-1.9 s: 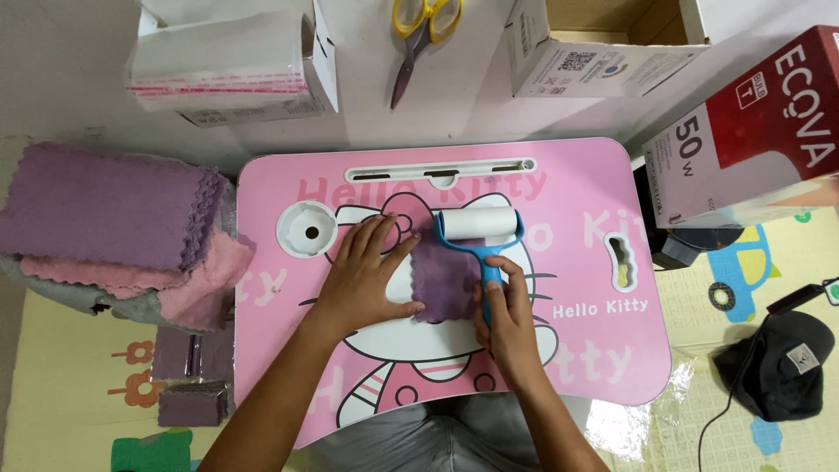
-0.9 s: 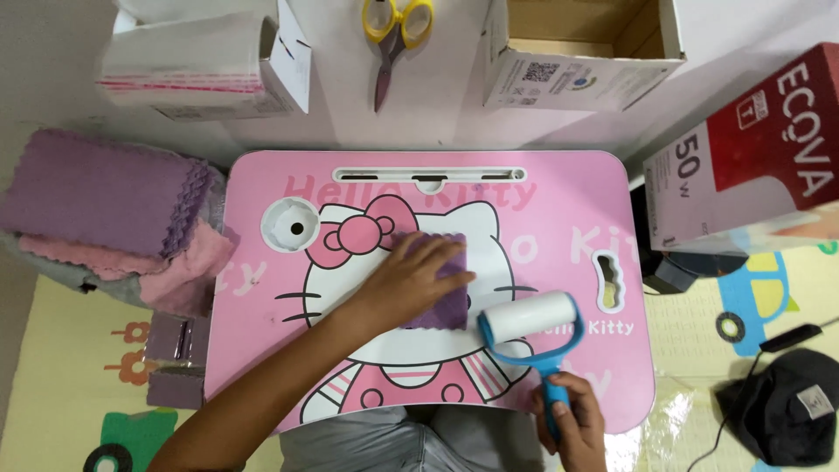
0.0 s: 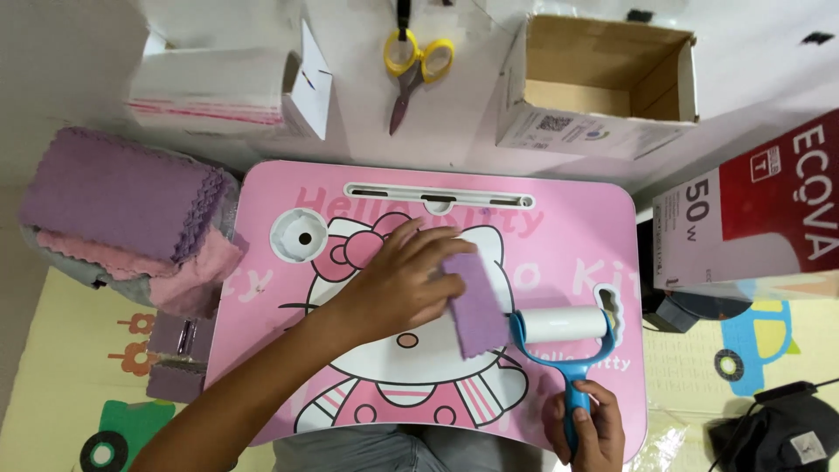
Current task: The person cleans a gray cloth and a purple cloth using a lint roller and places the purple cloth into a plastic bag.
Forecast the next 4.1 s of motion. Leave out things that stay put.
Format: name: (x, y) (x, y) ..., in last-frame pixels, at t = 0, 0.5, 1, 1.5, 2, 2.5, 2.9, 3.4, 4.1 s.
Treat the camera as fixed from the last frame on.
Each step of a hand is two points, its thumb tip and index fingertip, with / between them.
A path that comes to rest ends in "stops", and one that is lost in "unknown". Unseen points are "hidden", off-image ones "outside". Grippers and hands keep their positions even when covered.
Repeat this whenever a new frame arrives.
blue lint roller: (570, 366) (488, 378) (434, 294) (460, 374) (449, 315) (464, 344) (466, 357) (467, 303) (444, 318)
small purple scalloped cloth: (476, 303) (429, 296) stops
left hand: (447, 299)/(453, 287) (373, 292)/(391, 269) (367, 289)/(375, 250) (400, 315)/(396, 263) (403, 321)/(399, 263) (405, 321)/(401, 259) (405, 318)/(405, 263) (406, 315)/(407, 268) (386, 289)/(408, 267)
right hand: (580, 410)/(580, 383) (513, 417)/(505, 393) (444, 328)/(438, 306) (475, 414)/(469, 393) (453, 351)/(452, 327) (475, 382)/(468, 358) (468, 397)/(467, 369) (477, 340)/(471, 320) (469, 342)/(449, 331)

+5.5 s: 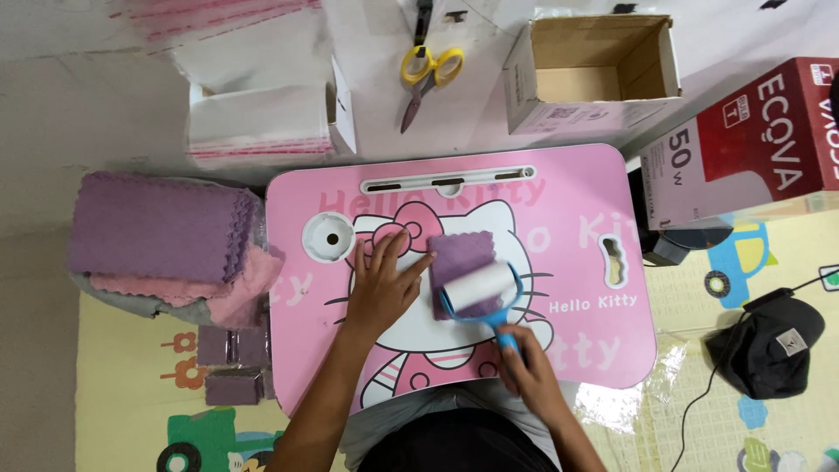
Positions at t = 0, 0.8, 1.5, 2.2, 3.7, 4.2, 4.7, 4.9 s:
blue lint roller: (490, 317) (489, 262) (502, 301) (514, 336) (620, 90) (610, 104) stops
left hand: (418, 276)/(431, 249) (420, 272)/(434, 252) (418, 272)/(435, 249) (413, 276)/(433, 249) (420, 278)/(437, 252) (430, 266)/(434, 239) (434, 258)/(429, 234) (433, 259)/(430, 241)
right hand: (507, 347)/(498, 331) (493, 298)/(488, 271) (532, 322)/(511, 312) (536, 369)/(521, 349) (662, 111)/(627, 61) (744, 139)/(731, 95) (494, 262)/(498, 223) (478, 261)/(473, 230)

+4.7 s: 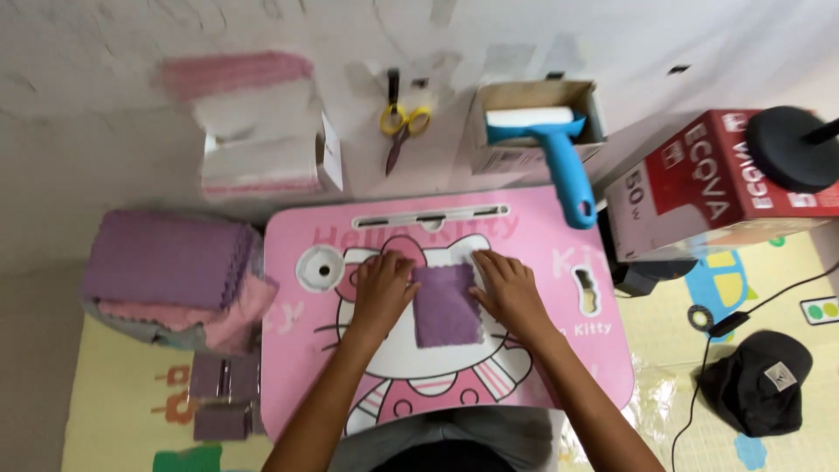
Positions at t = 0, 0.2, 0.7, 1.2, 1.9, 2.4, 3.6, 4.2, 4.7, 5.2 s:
small purple scalloped cloth: (446, 305) (444, 309) (432, 301) (431, 304) (440, 302) (442, 302) (428, 299) (423, 296) (431, 290) (431, 290)
left hand: (417, 287)/(412, 265) (415, 288)/(413, 271) (404, 275)/(412, 263) (404, 286)/(409, 274) (404, 310)/(414, 300) (407, 314)/(418, 309) (395, 290)/(405, 278) (410, 312)/(411, 269) (417, 322)/(411, 266) (423, 322)/(411, 265)
right hand: (471, 290)/(474, 253) (457, 289)/(452, 261) (452, 280)/(454, 258) (451, 282)/(449, 268) (463, 315)/(458, 308) (464, 313)/(456, 308) (439, 352)/(424, 345) (426, 349)/(410, 338) (503, 308)/(497, 292) (601, 175)/(572, 128)

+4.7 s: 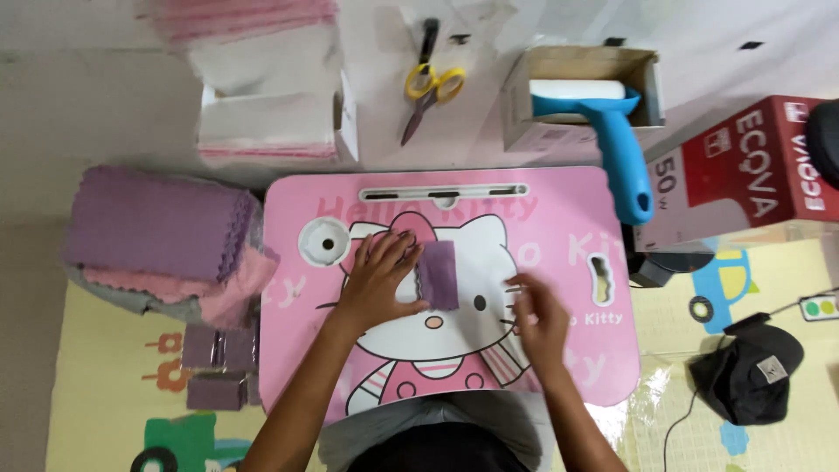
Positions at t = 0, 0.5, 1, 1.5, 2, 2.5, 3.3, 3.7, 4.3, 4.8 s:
blue lint roller: (603, 123) (601, 122) (646, 119) (504, 317) (478, 301) (480, 296) (462, 267) (498, 304) (472, 264) (490, 321)
right hand: (520, 295)/(515, 278) (668, 161)/(624, 104) (644, 206)/(660, 129) (514, 360)/(510, 333) (483, 337)/(481, 313) (490, 328)/(484, 308) (489, 283)/(473, 276) (522, 328)/(508, 316) (471, 294)/(473, 274) (500, 354)/(494, 336)

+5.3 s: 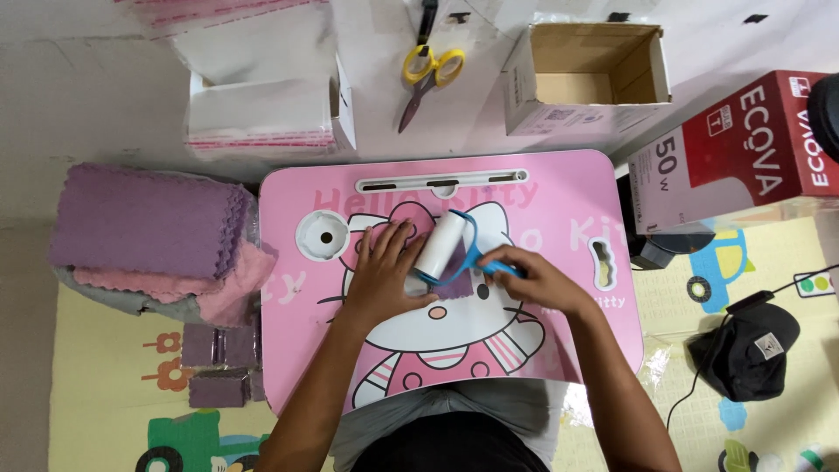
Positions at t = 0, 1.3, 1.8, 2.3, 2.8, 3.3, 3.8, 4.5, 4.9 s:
blue lint roller: (471, 258) (479, 255) (501, 318) (530, 311) (533, 301) (546, 297) (496, 326) (486, 288) (489, 303)
left hand: (436, 294)/(424, 238) (435, 296)/(421, 236) (434, 294)/(423, 232) (438, 276)/(459, 247) (450, 265)/(458, 259) (443, 275)/(451, 268) (436, 307)/(428, 245) (435, 308)/(425, 239) (433, 317)/(426, 245)
right hand: (498, 274)/(481, 265) (487, 284)/(482, 266) (511, 350)/(505, 335) (544, 345)/(540, 326) (547, 333)/(544, 316) (556, 333)/(556, 314) (508, 359)/(505, 342) (498, 319)/(493, 301) (504, 332)/(495, 319)

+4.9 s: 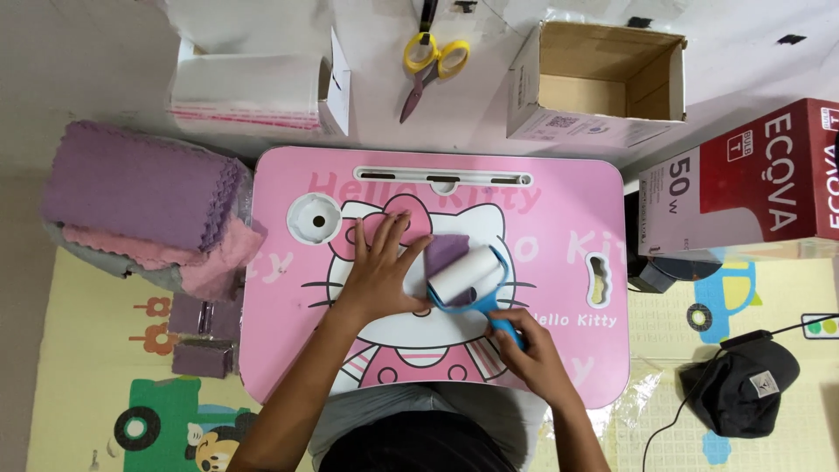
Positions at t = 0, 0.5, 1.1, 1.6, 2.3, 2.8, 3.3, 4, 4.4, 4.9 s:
blue lint roller: (484, 302) (487, 317) (474, 261) (506, 322) (481, 274) (501, 316) (486, 286) (481, 260) (489, 298) (482, 290)
right hand: (496, 333)/(488, 318) (499, 348)/(495, 331) (502, 279)/(489, 271) (520, 357)/(514, 335) (483, 305)/(483, 288) (513, 349)/(506, 332) (503, 311)/(491, 299) (481, 292)/(485, 274) (492, 333)/(494, 316) (493, 320)/(485, 302)

